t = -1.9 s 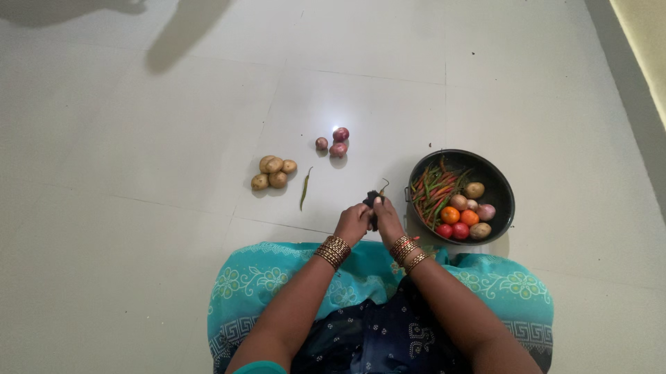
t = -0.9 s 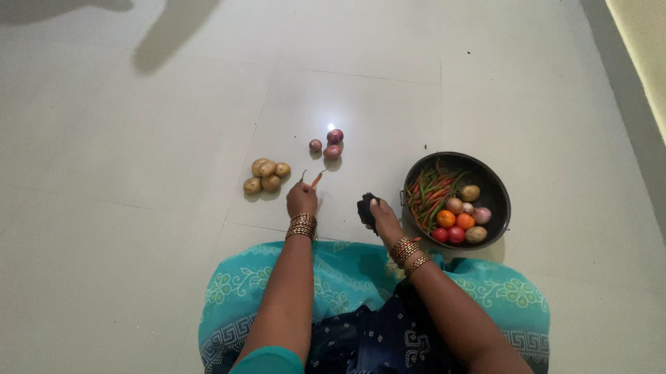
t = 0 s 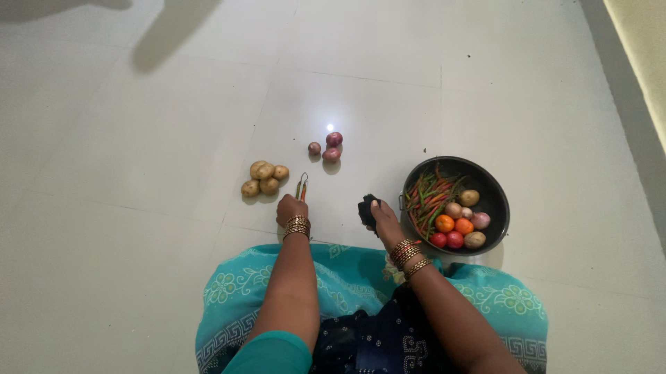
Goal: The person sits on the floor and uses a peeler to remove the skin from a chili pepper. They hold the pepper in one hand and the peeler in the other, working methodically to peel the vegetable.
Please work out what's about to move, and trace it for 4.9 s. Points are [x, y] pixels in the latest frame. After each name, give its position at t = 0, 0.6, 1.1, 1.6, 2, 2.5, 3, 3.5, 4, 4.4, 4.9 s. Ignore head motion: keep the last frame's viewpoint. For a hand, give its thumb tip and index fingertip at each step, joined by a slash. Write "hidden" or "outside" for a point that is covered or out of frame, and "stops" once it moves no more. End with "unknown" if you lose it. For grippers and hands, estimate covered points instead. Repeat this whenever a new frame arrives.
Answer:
small black cloth: [366, 211] [375, 207] [388, 212] [418, 196] [457, 164] [440, 197] [412, 197] [415, 186] [380, 213] [372, 210] [362, 216]
left hand: [300, 201]/[297, 204] [371, 248]/[358, 247] [384, 298]/[366, 298] [370, 299]/[356, 299] [375, 301]/[360, 301] [370, 285]/[359, 280] [340, 219]/[334, 227] [352, 214]/[351, 207] [352, 216]/[354, 211] [355, 214]/[358, 216] [356, 217]/[356, 218]
right hand: [373, 201]/[365, 204] [381, 199]/[374, 203] [395, 202]/[388, 203] [424, 192]/[428, 186] [457, 163]/[456, 168] [440, 196]/[447, 192] [412, 195]/[414, 190] [415, 184]/[412, 181] [377, 203]/[372, 208] [378, 204]/[370, 200] [364, 207]/[356, 209]

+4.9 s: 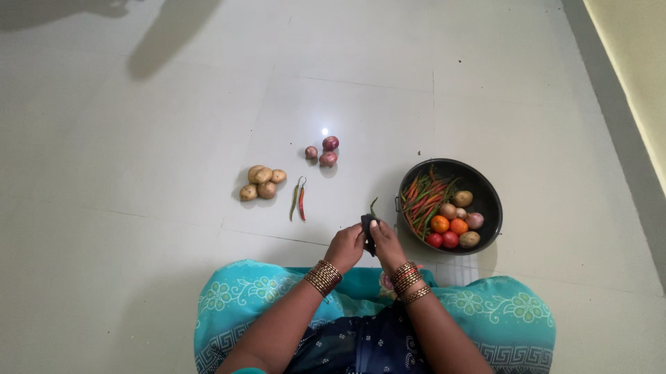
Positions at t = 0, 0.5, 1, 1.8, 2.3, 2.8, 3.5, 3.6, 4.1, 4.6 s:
right hand: [371, 221]/[362, 223] [373, 219]/[361, 220] [368, 216]/[353, 220] [377, 212]/[365, 217] [363, 218]/[348, 217] [388, 211]/[376, 213] [387, 211]/[377, 213] [386, 212]/[376, 213] [387, 213]/[377, 215] [375, 218]/[364, 219]

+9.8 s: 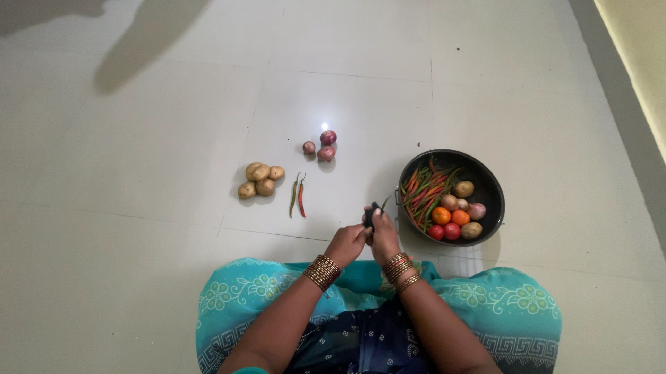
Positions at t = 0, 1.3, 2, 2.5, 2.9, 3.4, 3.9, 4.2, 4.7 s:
small black cloth: [369, 217] [370, 218] [374, 217] [370, 218] [383, 215] [379, 215] [371, 221] [379, 220] [371, 221]
right hand: [378, 209]/[366, 210] [379, 212]/[366, 213] [384, 208]/[372, 209] [379, 211]/[366, 214] [394, 202]/[381, 206] [389, 204]/[378, 210] [379, 207]/[370, 213] [390, 206]/[379, 210] [381, 209]/[367, 214]

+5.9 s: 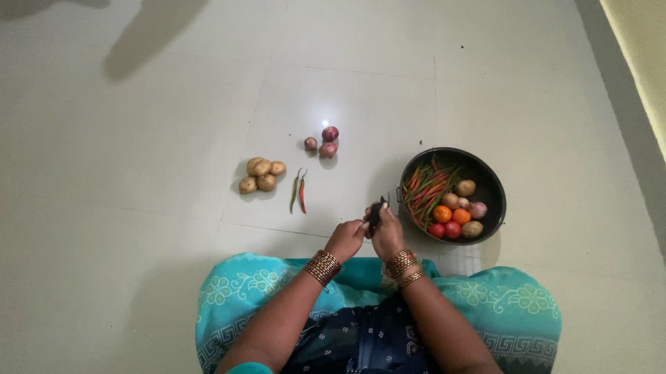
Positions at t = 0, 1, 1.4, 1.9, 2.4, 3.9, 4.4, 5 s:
right hand: [384, 206]/[375, 207] [374, 206]/[358, 214] [380, 205]/[364, 212] [390, 205]/[378, 208] [379, 206]/[367, 212] [388, 203]/[376, 210] [378, 207]/[368, 213] [379, 208]/[368, 210]

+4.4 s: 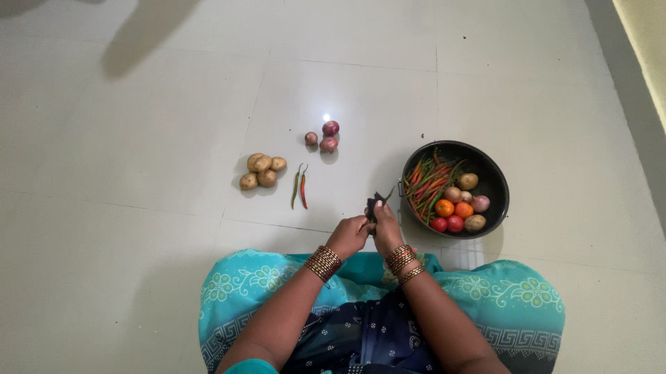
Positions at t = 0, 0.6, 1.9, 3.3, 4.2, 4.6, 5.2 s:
left hand: [371, 225]/[366, 232] [372, 226]/[367, 231] [375, 227]/[369, 233] [365, 218]/[368, 215] [370, 226]/[367, 223] stops
right hand: [380, 203]/[370, 208] [381, 203]/[370, 205] [392, 198]/[383, 199] [373, 208]/[364, 210] [378, 207]/[365, 210] [381, 207]/[367, 212] [385, 199]/[361, 208]

